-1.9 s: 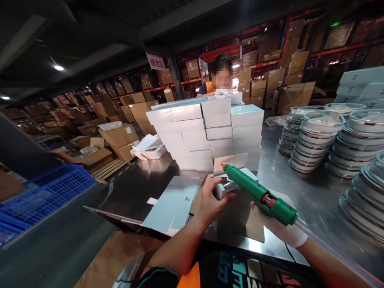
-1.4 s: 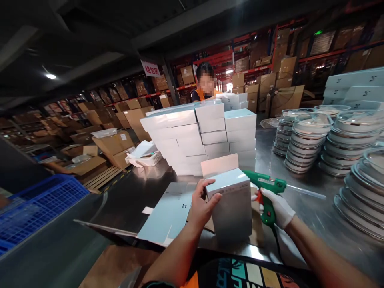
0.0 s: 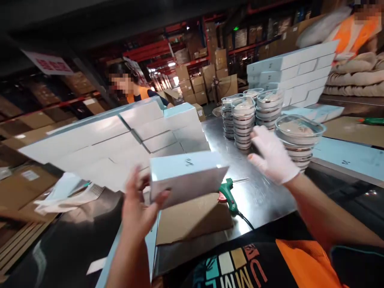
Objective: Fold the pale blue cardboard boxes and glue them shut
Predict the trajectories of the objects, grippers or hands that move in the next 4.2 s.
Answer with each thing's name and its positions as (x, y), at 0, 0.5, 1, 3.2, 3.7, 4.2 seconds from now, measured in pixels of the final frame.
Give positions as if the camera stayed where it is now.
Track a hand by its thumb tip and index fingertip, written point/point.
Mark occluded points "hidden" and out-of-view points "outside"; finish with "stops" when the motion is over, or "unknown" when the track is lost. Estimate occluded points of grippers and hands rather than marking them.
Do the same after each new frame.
green hot glue gun: (227, 193) (227, 193) (227, 193) (222, 187) (229, 170) (218, 186)
pale blue cardboard box: (186, 178) (216, 166) (203, 170) (188, 201) (190, 202) (191, 203)
clear oval plastic case: (299, 130) (286, 126) (252, 120) hidden hidden hidden
left hand: (172, 193)/(147, 166) (206, 195)/(194, 178) (195, 196)/(183, 182) (182, 200)/(176, 194) (182, 201)/(177, 195) (177, 203)/(175, 195)
right hand: (243, 158)/(242, 138) (285, 129)/(285, 134) (253, 118)/(256, 122) (211, 198)/(212, 198) (213, 181)/(218, 186) (206, 179)/(206, 175)

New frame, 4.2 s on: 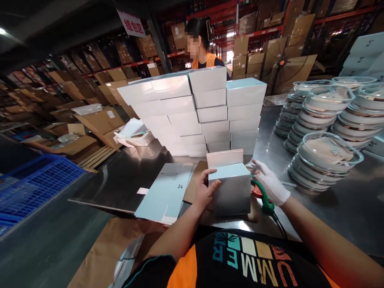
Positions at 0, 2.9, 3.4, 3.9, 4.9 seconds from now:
pale blue cardboard box: (230, 186) (227, 75) (217, 77) (205, 79) (205, 79)
pale blue cardboard box: hidden (182, 171) (182, 171) (173, 192) (239, 187)
stack of pale blue boxes: (195, 114) (192, 120) (187, 116) (181, 111) (181, 111)
right hand: (251, 170)/(249, 166) (239, 130)/(233, 135) unknown

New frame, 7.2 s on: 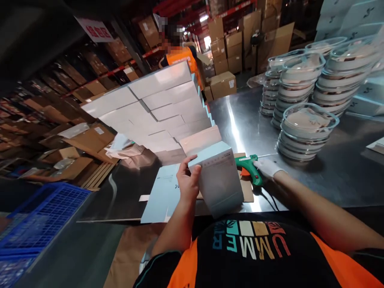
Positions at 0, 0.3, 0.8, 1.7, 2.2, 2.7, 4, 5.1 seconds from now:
green hot glue gun: (250, 166) (276, 161) (276, 161) (276, 161) (276, 161) (276, 161) (231, 175) (246, 172)
pale blue cardboard box: (216, 174) (224, 172) (227, 179) (223, 154) (236, 176) (221, 185) (218, 172) (225, 175)
clear oval plastic case: (309, 122) (309, 122) (309, 122) (321, 97) hidden hidden hidden hidden
left hand: (199, 163)/(196, 157) (212, 168)/(208, 160) (225, 183)/(223, 166) (213, 175)/(199, 159) (225, 192)/(217, 179) (210, 185)/(203, 174) (208, 176)/(204, 169) (209, 176)/(208, 168)
right hand: (249, 155)/(251, 163) (232, 154)/(229, 138) (233, 179)/(225, 172) (329, 99)/(327, 105) (245, 163)/(244, 144) (226, 162)/(224, 159) (235, 182)/(235, 180) (233, 154)/(231, 147)

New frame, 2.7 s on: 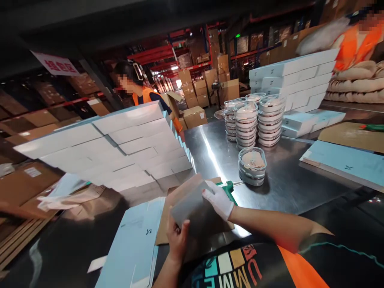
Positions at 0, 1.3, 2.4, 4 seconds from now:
green hot glue gun: (228, 190) (208, 199) (217, 195) (217, 195)
pale blue cardboard box: (197, 214) (189, 202) (197, 203) hidden
left hand: (185, 218)/(177, 206) (181, 208)/(177, 200) (182, 207)/(181, 198) unknown
right hand: (198, 188)/(197, 185) (209, 208)/(209, 206) (204, 179)/(202, 172) unknown

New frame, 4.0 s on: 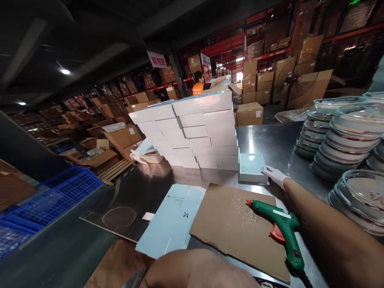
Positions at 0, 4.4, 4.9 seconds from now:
green hot glue gun: (279, 223) hidden (296, 231)
pale blue cardboard box: (172, 219) (251, 228) (249, 250)

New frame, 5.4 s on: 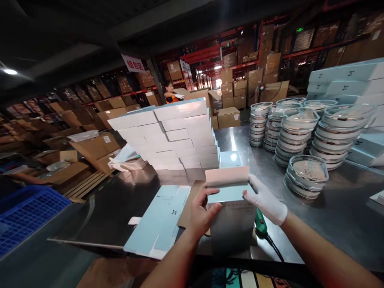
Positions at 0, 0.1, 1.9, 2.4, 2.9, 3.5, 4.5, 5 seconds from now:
green hot glue gun: (260, 222) (260, 222) (260, 222) (260, 222) (260, 222) hidden (273, 178) (232, 207)
pale blue cardboard box: (231, 212) (231, 214) (293, 178) (230, 196) (235, 199) (224, 209) (211, 207) (221, 205)
left hand: (220, 203)/(216, 192) (218, 204)/(211, 189) (262, 196)/(264, 187) (227, 217)/(215, 193) (224, 225)/(207, 193) (218, 220)/(211, 202) (200, 203)/(197, 195) (219, 208)/(213, 198)
right hand: (241, 190)/(234, 173) (241, 208)/(236, 184) (325, 178)/(321, 172) unknown

